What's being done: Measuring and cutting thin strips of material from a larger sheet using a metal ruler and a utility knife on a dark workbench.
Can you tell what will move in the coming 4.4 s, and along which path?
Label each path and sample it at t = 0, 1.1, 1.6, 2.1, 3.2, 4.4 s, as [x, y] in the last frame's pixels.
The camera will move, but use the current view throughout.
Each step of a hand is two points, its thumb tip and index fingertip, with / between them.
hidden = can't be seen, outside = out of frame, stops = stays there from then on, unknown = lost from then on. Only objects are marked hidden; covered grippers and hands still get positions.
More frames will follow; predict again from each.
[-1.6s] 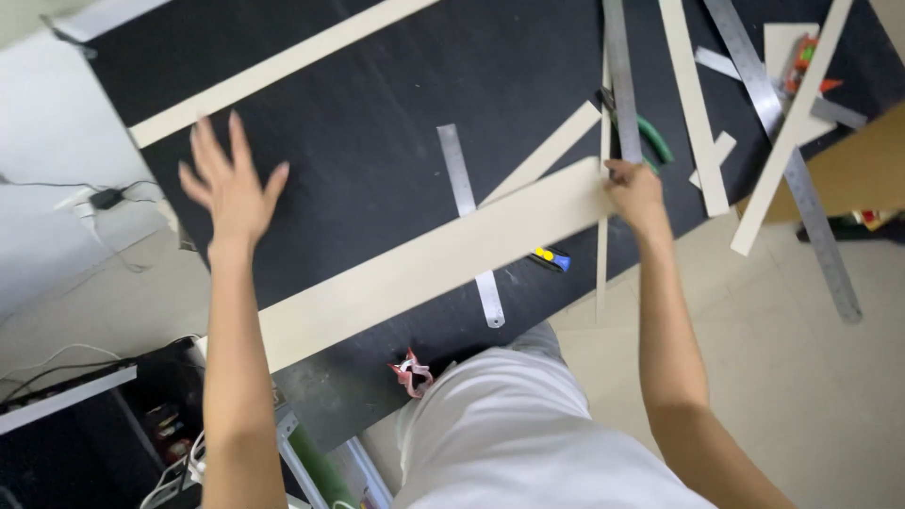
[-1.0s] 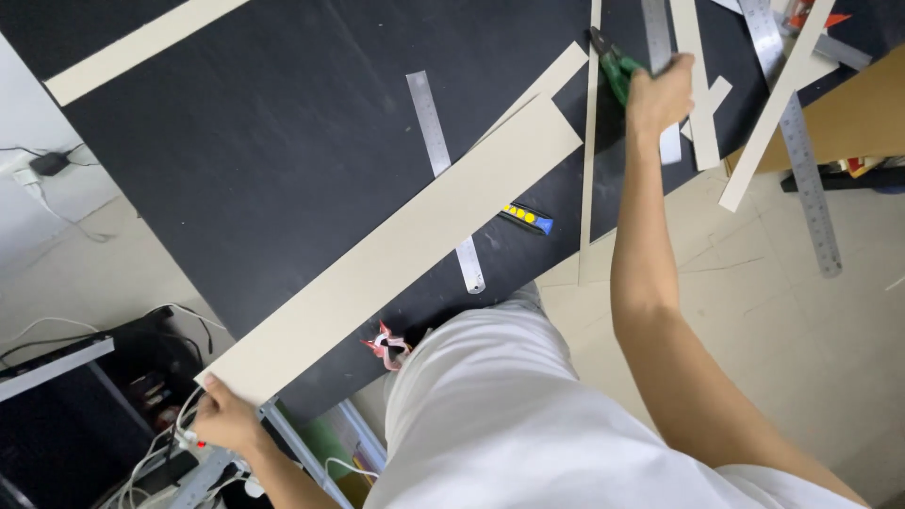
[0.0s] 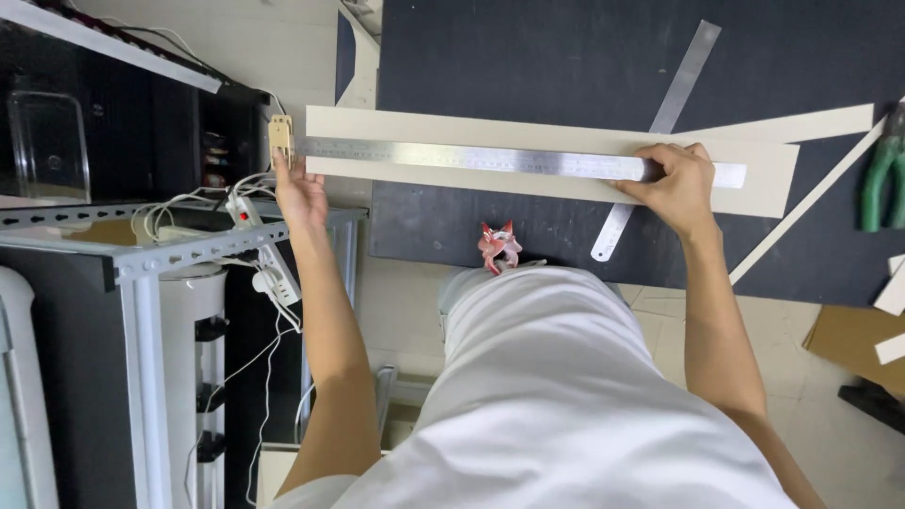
wide cream board strip: [549, 160] [498, 159] [471, 125] [457, 155] [467, 164] [451, 159]
long steel ruler with wooden stop: [509, 160] [495, 162] [469, 137] [458, 160] [496, 129] [483, 126]
short steel ruler: [659, 131] [712, 116] [744, 96] outside outside outside
blue and black utility knife: [698, 225] [698, 225] [772, 176] outside outside outside
medium cream board strip: [785, 127] [785, 127] [831, 119] hidden hidden hidden
left hand: [271, 150]/[289, 150] [311, 140]/[291, 131] [282, 148]/[265, 141] [281, 141]/[257, 125] [282, 111]/[272, 117] [607, 160]/[634, 144]
right hand: [616, 187]/[636, 161] [596, 248]/[596, 235] [679, 196]/[684, 165] [832, 99]/[844, 85] [711, 131]/[734, 138] [702, 129]/[728, 134]

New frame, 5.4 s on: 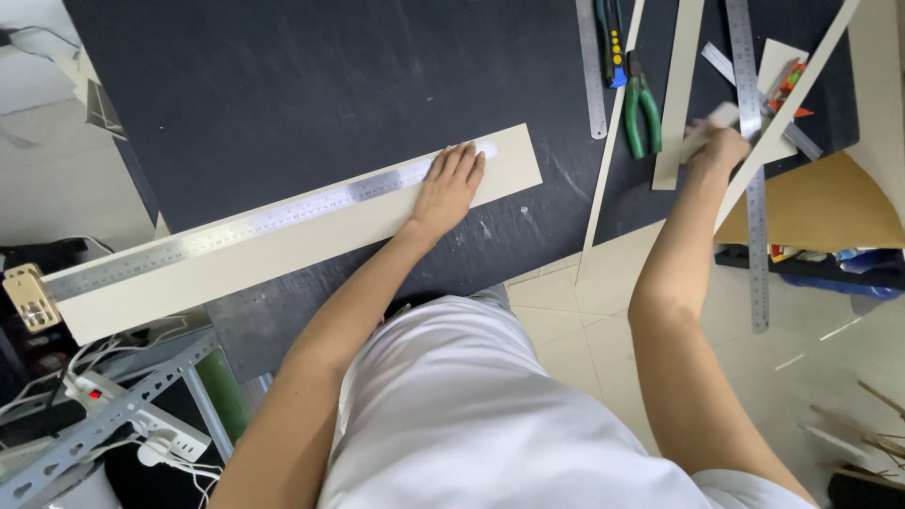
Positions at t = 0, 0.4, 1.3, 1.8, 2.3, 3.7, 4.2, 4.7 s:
long steel ruler with wooden stop: [263, 222] [265, 220] [282, 211] [300, 203] [326, 192] [299, 199] [295, 203] [308, 209]
blue and black utility knife: [611, 38] [611, 38] [611, 38] [611, 38] hidden [554, 139] [529, 104] [503, 125]
small cream board offcut: [711, 124] [510, 147] [505, 146] [516, 153] [516, 150] [508, 144] [512, 114] [483, 146]
left hand: [469, 175]/[480, 155] [463, 177]/[478, 157] [468, 170]/[498, 147] [452, 170]/[501, 143] [465, 173]/[498, 147] [469, 169]/[495, 149] [468, 162]/[459, 99] [10, 275]/outside
right hand: [722, 121]/[735, 126] [521, 165]/[520, 148] [500, 172]/[501, 154] [647, 81]/[660, 72] [595, 63]/[603, 62] [522, 186]/[549, 161] [507, 139]/[515, 134] [494, 159]/[501, 145]

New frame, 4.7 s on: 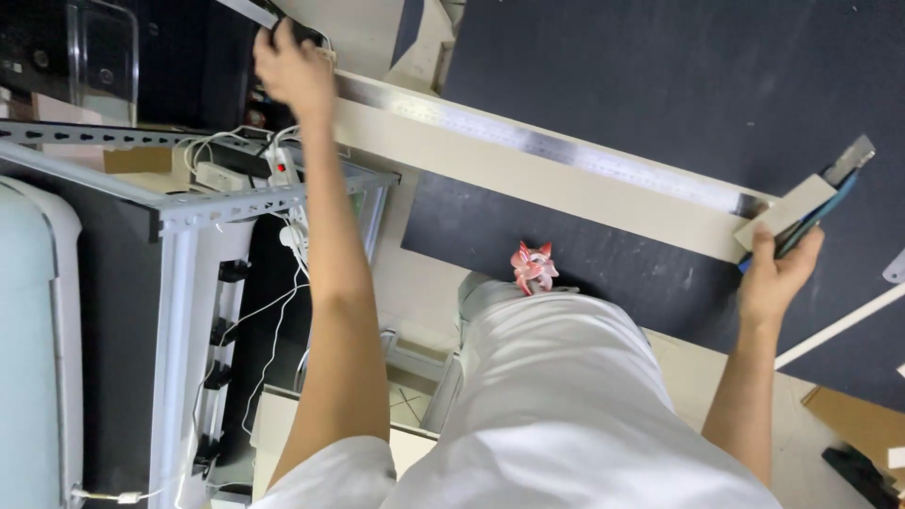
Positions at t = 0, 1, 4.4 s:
long steel ruler with wooden stop: [544, 146] [534, 164] [523, 171]
blue and black utility knife: [817, 205] [806, 224] [814, 246]
small cream board offcut: [785, 213] [787, 227] [786, 244]
left hand: [305, 45]/[283, 20] [309, 93]/[317, 84] unknown
right hand: [765, 227]/[787, 220] [767, 238]/[779, 227] [768, 251]/[774, 242]

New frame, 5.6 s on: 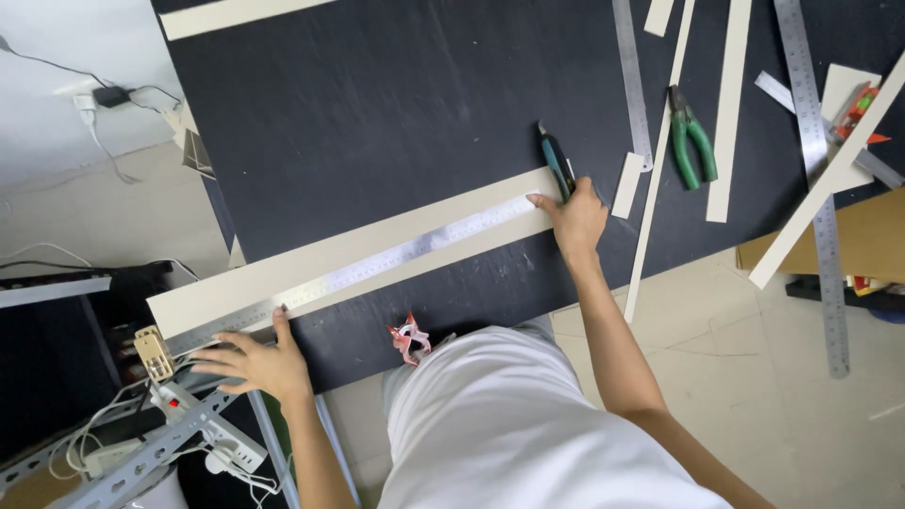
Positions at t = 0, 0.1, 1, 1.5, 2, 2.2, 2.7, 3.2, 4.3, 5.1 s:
long steel ruler with wooden stop: [353, 273] [353, 268] [351, 248] [356, 246] [359, 246] [357, 257] [371, 289] [378, 285] [372, 284] [359, 284]
blue and black utility knife: [559, 170] [558, 167] [558, 154] [561, 155] [562, 156] [562, 160] [559, 168] [559, 168] [556, 168] [626, 156]
left hand: [278, 310]/[219, 334] [270, 304]/[215, 327] [243, 286]/[179, 306] [161, 311]/[134, 310] [198, 269]/[139, 284] [197, 284]/[154, 290] [179, 360]/[142, 357] [176, 373]/[142, 367] [169, 370]/[139, 360] [522, 231]/[527, 227]
right hand: [531, 200]/[572, 190] [531, 199]/[573, 189] [533, 181]/[572, 178] [533, 179]/[574, 182] [536, 183]/[574, 185] [536, 194]/[575, 189] [548, 211]/[575, 176] [547, 211]/[571, 194] [542, 209]/[570, 185] [606, 190]/[632, 181]

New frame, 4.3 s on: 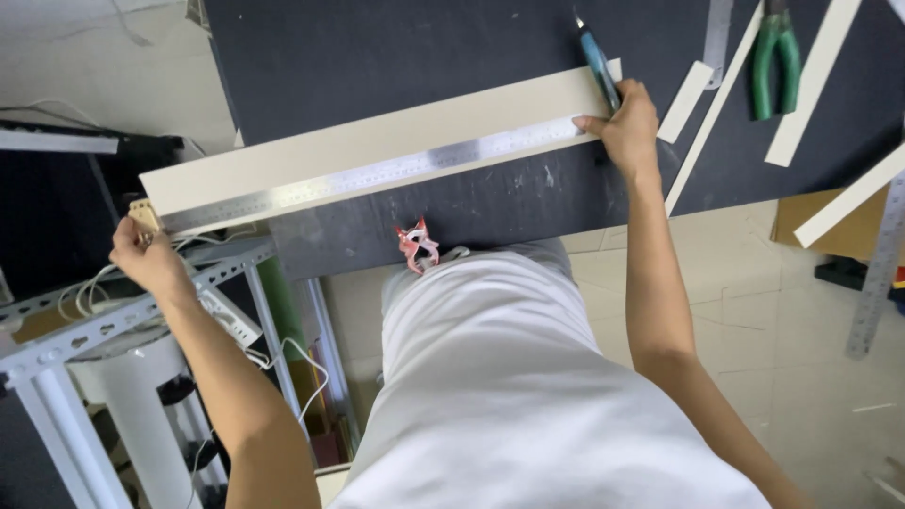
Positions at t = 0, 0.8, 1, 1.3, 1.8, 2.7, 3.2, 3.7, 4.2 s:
long steel ruler with wooden stop: [371, 175] [344, 174] [349, 174] [351, 172] [350, 174] [355, 172] [349, 173] [356, 180] [327, 194]
blue and black utility knife: [600, 71] [687, 68] [712, 70] [628, 96] [629, 95] [608, 157] [715, 97] [566, 76] [672, 41]
small cream board offcut: [684, 102] [673, 91] [660, 92] [595, 113] [585, 115] [579, 129] [666, 107] [719, 103] [719, 103]
left hand: [156, 231]/[125, 214] [545, 140]/[552, 137] [558, 131]/[557, 134] [561, 129]/[568, 104] [561, 125]/[584, 108] [559, 125]/[585, 107] [555, 127]/[578, 81] [357, 86]/[346, 30] [83, 199]/[117, 234]
right hand: [573, 120]/[612, 94] [652, 109]/[685, 101] [644, 115]/[679, 108] [596, 143]/[621, 125] [580, 144]/[609, 127] [616, 198]/[609, 158] [684, 127]/[723, 105] [549, 126]/[584, 93] [642, 77]/[670, 60]

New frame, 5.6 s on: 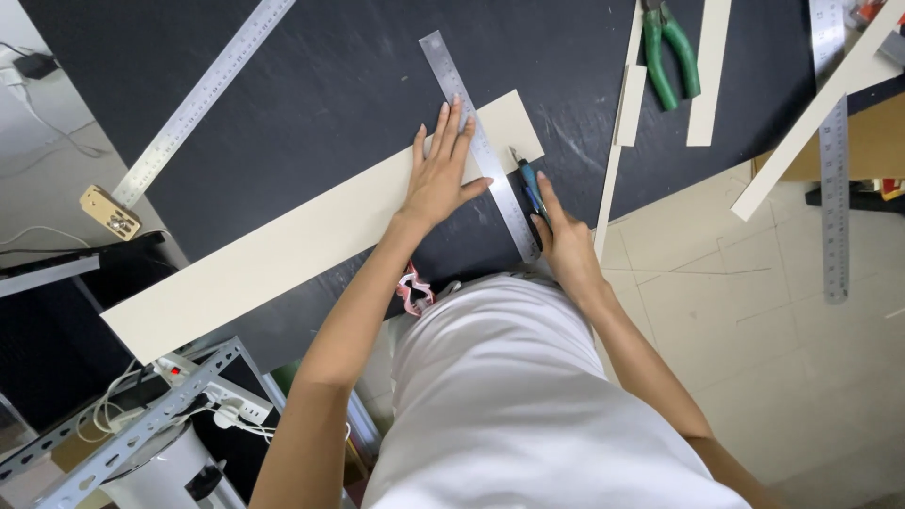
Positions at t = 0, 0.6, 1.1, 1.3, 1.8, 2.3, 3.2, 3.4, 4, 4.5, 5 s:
short steel ruler: [481, 147] [479, 146] [490, 137] [493, 133] [495, 129] [495, 128] [495, 131] [494, 131] [489, 142] stops
blue and black utility knife: [532, 188] [525, 196] [526, 193] [526, 189] [524, 187] [523, 187] [524, 186] [524, 185] [500, 130] [530, 200] [499, 137]
right hand: [534, 219]/[539, 177] [536, 229]/[533, 188] [550, 233]/[533, 184] [547, 231]/[531, 186] [547, 235]/[531, 184] [545, 235]/[530, 185] [545, 237]/[530, 184] [545, 235]/[531, 184] [519, 168]/[505, 120] [568, 249]/[536, 194] [520, 166]/[499, 121]

